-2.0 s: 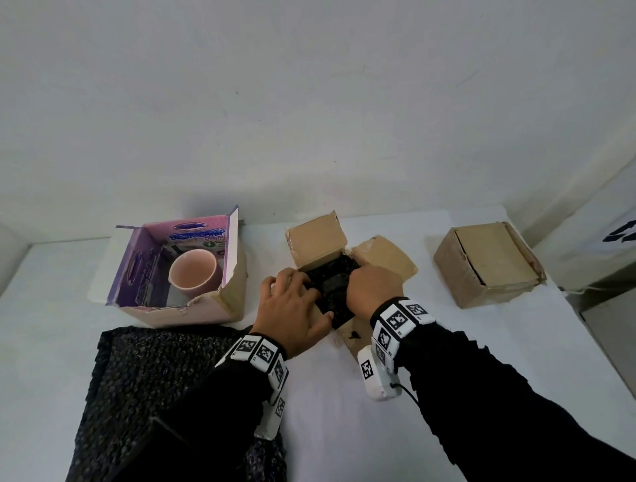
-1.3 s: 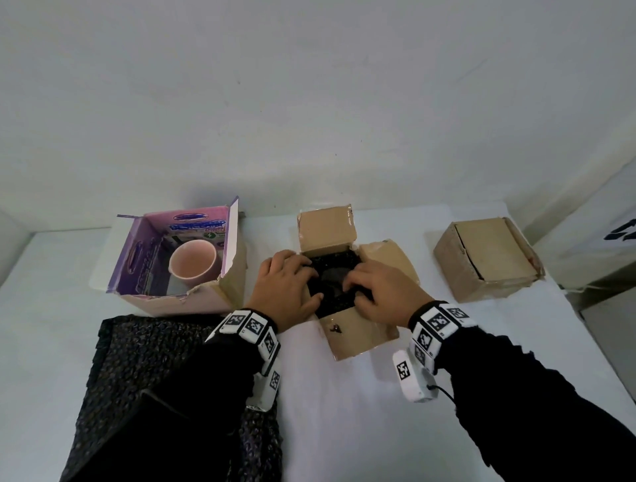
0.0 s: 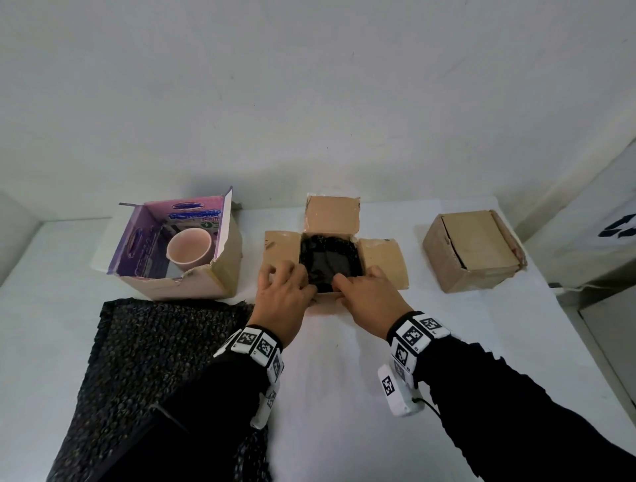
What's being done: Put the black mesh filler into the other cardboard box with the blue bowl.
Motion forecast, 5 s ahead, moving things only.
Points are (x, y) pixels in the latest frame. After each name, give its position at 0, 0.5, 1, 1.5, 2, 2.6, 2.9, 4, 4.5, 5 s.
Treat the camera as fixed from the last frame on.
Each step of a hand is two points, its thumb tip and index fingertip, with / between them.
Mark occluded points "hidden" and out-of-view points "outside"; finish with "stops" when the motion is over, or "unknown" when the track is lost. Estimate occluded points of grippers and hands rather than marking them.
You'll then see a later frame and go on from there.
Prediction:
black mesh filler wad: (330, 260) (319, 259) (314, 262) (313, 261) (313, 257) (327, 261) stops
left hand: (295, 303)/(302, 302) (291, 297)/(298, 298) (289, 296)/(299, 290) (295, 295)/(290, 287) (302, 298)/(296, 295) (299, 298)/(304, 292) (293, 298)/(301, 294) (315, 274)/(309, 258) (306, 302)/(310, 279) (291, 298)/(309, 280)
right hand: (342, 296)/(342, 290) (330, 264)/(335, 266) (321, 265)/(304, 257) (320, 269)/(310, 263) (340, 260)/(332, 249) (350, 303)/(351, 288) (354, 294)/(350, 282) (358, 297)/(373, 242) (335, 296)/(347, 240) (362, 287)/(370, 234)

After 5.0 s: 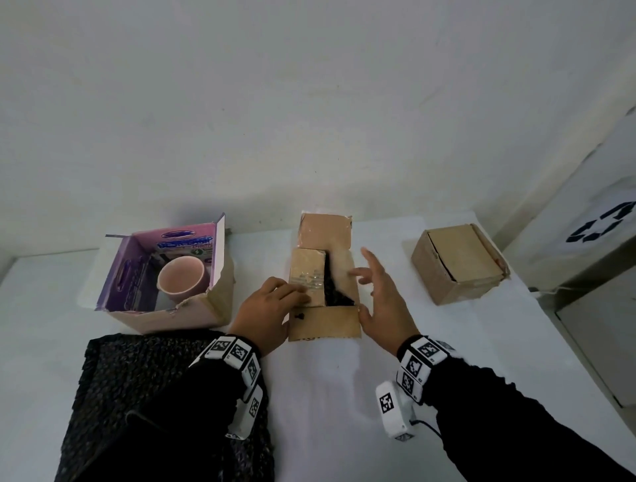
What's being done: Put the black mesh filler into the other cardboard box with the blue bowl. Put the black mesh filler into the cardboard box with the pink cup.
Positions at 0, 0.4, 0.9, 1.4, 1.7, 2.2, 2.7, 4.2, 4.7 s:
small brown cardboard box with taped flaps: (325, 285) (324, 282) (323, 284) (326, 285) (331, 283) (331, 283) (361, 271) (374, 261) (374, 261)
black mesh filler sheet: (134, 390) (134, 390) (134, 390) (134, 390) (134, 390) (134, 390) (134, 390) (140, 450) (144, 441)
left hand: (290, 321)/(307, 302) (313, 288)/(300, 288) (311, 287)/(294, 293) (308, 280)/(301, 293) (305, 280)/(303, 291) (300, 296)/(303, 300) (334, 294)/(336, 283) (151, 425)/(133, 405) (138, 391)/(133, 375)
right hand: (360, 306)/(365, 253) (347, 281)/(351, 273) (320, 232)/(332, 216) (331, 285)/(327, 286) (336, 308)/(331, 296) (340, 316)/(320, 289) (369, 296)/(362, 285) (158, 407)/(170, 397) (182, 453)/(202, 371)

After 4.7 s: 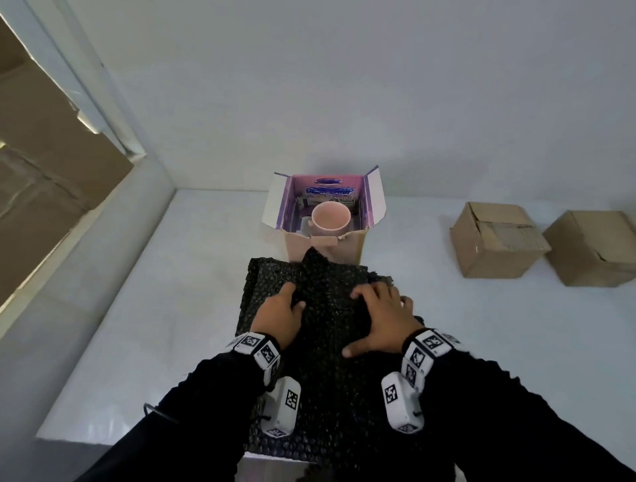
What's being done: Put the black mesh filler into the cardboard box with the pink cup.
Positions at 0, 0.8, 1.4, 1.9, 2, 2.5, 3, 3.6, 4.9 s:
black mesh filler sheet: (328, 333) (355, 267) (335, 221) (311, 192) (311, 196) (314, 204) (314, 217) (310, 210) (303, 211)
black mesh filler sheet: hidden hidden (326, 337) (326, 337) (326, 337) (326, 337) (326, 337) (326, 337) (330, 282)
left hand: (302, 301)/(293, 289) (324, 287)/(325, 273) (323, 199)/(331, 176) (301, 173)/(301, 164) (301, 176)/(301, 168) (301, 192)/(299, 186) (301, 208)/(297, 198) (309, 211)/(300, 211) (304, 257)/(296, 262)
right hand: (346, 353)/(354, 296) (385, 242)/(378, 198) (342, 212)/(343, 186) (322, 178)/(314, 164) (323, 197)/(316, 169) (332, 183)/(324, 180) (327, 200)/(324, 199) (326, 185)/(319, 187) (349, 243)/(345, 240)

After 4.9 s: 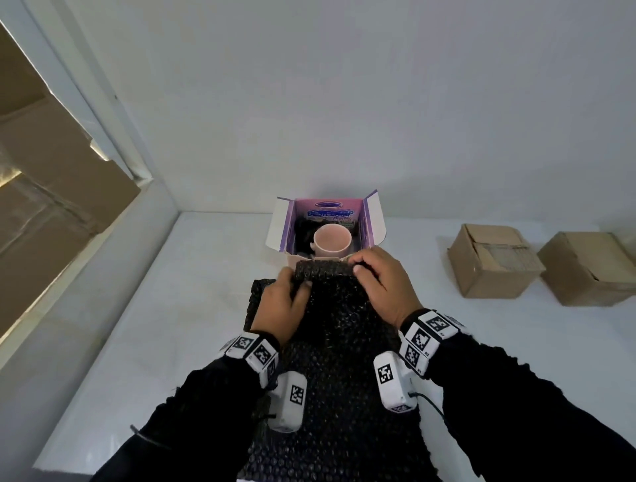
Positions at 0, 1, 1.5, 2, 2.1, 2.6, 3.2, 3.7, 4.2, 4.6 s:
black mesh filler sheet: (332, 303) (344, 226) (345, 218) (332, 222) (331, 224) (338, 224) (342, 221) (342, 220) (337, 222) (343, 222)
left hand: (308, 280)/(300, 285) (330, 234)/(335, 205) (326, 209)/(334, 191) (322, 230)/(322, 215) (322, 228)/(325, 208) (326, 242)/(329, 220) (327, 240)/(327, 221) (325, 241)/(327, 221) (325, 247)/(323, 227) (326, 250)/(326, 240)
right hand: (352, 266)/(348, 263) (358, 207)/(355, 191) (350, 196)/(347, 186) (335, 219)/(336, 211) (337, 226)/(337, 215) (349, 220)/(349, 224) (353, 217)/(345, 211) (352, 225)/(347, 217) (352, 230)/(351, 236) (346, 234)/(338, 232)

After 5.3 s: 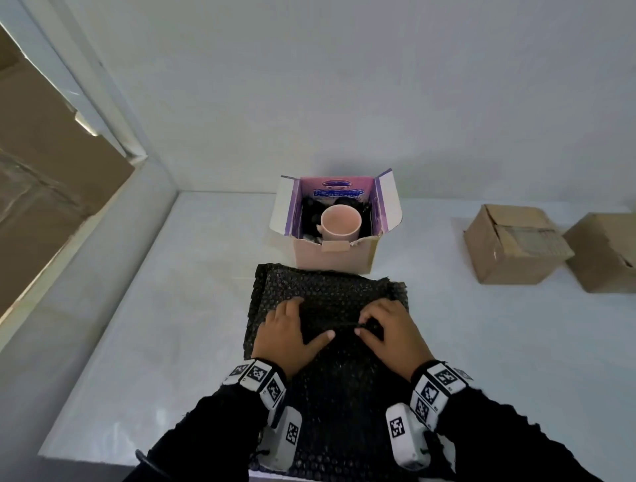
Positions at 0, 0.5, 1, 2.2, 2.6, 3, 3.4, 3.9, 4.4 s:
black mesh filler sheet: (333, 348) (350, 307) (363, 306) (338, 198) (342, 188) (346, 249) (345, 253) (354, 251) (357, 251)
left hand: (333, 331)/(302, 300) (313, 292)/(319, 264) (329, 298)/(337, 282) (297, 204)/(308, 194) (340, 199)/(322, 177) (342, 238)/(341, 232) (333, 234)/(336, 219) (331, 232)/(342, 225) (345, 238)/(337, 242)
right hand: (355, 331)/(359, 325) (395, 257)/(390, 258) (380, 235)/(394, 256) (374, 192)/(374, 176) (358, 182)/(360, 154) (371, 215)/(354, 215) (371, 228)/(373, 227) (366, 205)/(361, 207) (370, 211)/(365, 211)

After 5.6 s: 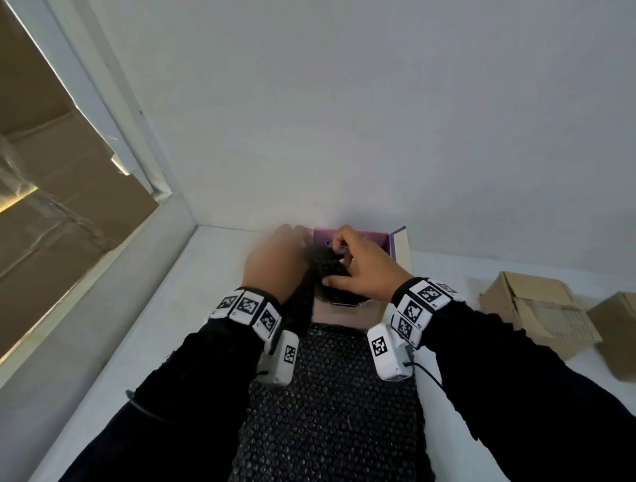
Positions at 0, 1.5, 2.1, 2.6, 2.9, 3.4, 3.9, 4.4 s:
black mesh filler sheet: (323, 270) (348, 295) (363, 296) (361, 297) (356, 298) (377, 293) stops
black mesh filler sheet: (333, 405) (333, 405) (333, 405) (333, 405) (333, 405) (333, 405) (346, 447) (362, 438)
left hand: (303, 262)/(310, 247) (364, 320)/(349, 308) (341, 323)/(345, 308) (323, 305)/(334, 300) (323, 312)/(337, 303) (319, 397)/(326, 369) (334, 418)/(332, 327) (334, 343)/(332, 333)
right hand: (327, 280)/(338, 253) (351, 295)/(352, 288) (371, 281)/(385, 292) (375, 277)/(381, 278) (371, 283)/(371, 284) (374, 394)/(378, 350) (379, 373)/(367, 365) (376, 381)/(383, 349)

